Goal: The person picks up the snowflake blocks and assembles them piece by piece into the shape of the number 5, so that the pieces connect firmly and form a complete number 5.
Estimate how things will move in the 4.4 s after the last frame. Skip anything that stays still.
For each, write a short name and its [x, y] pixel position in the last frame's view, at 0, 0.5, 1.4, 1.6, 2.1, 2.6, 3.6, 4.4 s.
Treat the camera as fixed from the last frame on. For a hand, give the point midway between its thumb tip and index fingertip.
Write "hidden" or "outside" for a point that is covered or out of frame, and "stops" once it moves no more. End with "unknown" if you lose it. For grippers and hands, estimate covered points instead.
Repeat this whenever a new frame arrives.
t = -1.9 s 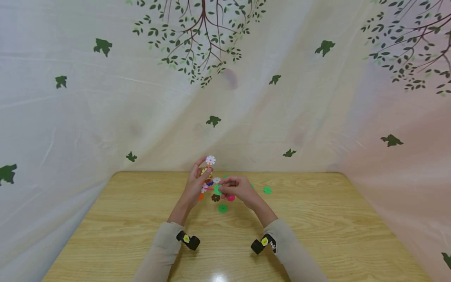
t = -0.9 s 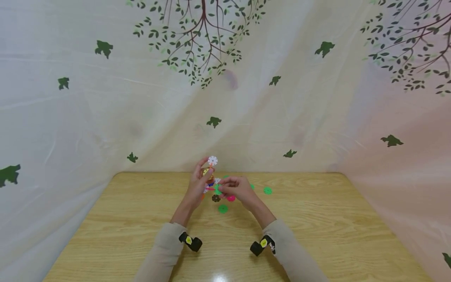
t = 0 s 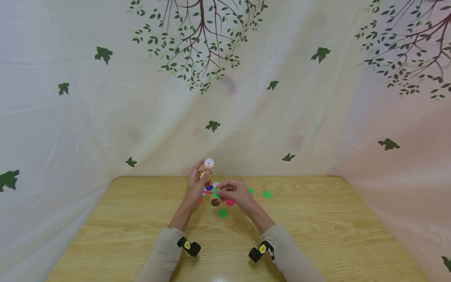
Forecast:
multicolored snowflake block assembly: [204, 175] [204, 175] [204, 174] [204, 174] [204, 176] [204, 174] [214, 173] [209, 175]
green snowflake block: [216, 193] [215, 193] [216, 192] [216, 192] [216, 193] [215, 192] [226, 186] [224, 187]
left hand: [208, 165] [209, 166] [209, 164] [209, 164] [209, 166] [209, 165] [225, 185] [224, 189]
right hand: [218, 190] [217, 192] [218, 190] [218, 190] [218, 191] [217, 191] [228, 185] [225, 186]

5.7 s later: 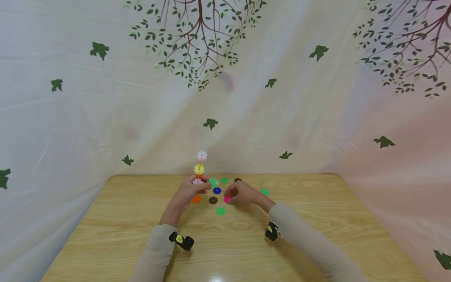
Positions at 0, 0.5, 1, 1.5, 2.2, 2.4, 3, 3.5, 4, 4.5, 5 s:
pink snowflake block: [227, 200] [230, 199] [231, 196] [225, 185] [222, 184] stops
right hand: [227, 199] [230, 199] [231, 194] [226, 185] [224, 184] stops

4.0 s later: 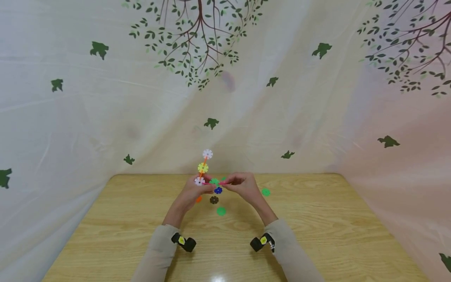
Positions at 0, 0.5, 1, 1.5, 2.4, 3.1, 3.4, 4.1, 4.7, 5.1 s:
green snowflake block: [221, 211] [221, 211] [221, 211] [221, 211] [223, 211] [228, 202] [228, 189] [226, 185] stops
right hand: [223, 185] [224, 183] [222, 183] [224, 204] [223, 210] [229, 199] [229, 186] stops

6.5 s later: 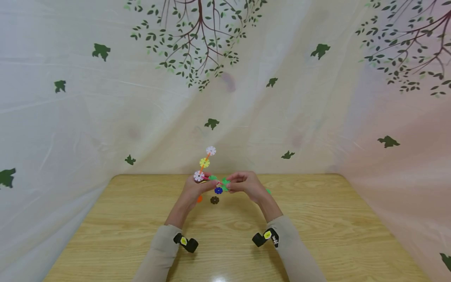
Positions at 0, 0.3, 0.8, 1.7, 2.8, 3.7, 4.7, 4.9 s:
multicolored snowflake block assembly: [204, 163] [209, 164] [214, 165] [215, 166] stops
green snowflake block: [225, 185] [224, 186] [222, 187] [219, 190] stops
right hand: [227, 184] [226, 184] [224, 186] [223, 188] [260, 188] [265, 191] stops

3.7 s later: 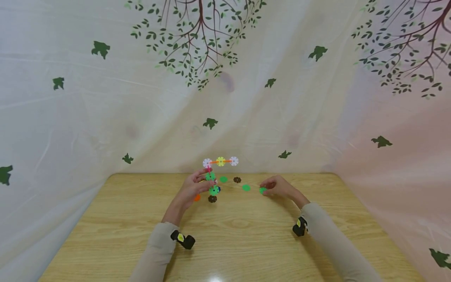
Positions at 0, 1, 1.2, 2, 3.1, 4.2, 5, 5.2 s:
green snowflake block: [263, 190] [264, 190] [263, 190] [248, 189] [220, 184] stops
right hand: [262, 189] [263, 191] [263, 190] [251, 187] [223, 184] [222, 186] stops

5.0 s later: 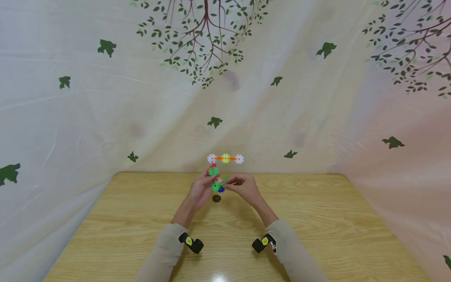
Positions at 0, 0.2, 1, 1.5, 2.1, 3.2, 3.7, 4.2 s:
right hand: [224, 184] [222, 185] [225, 183] [225, 183] [224, 184] [226, 183] [232, 180] [249, 182]

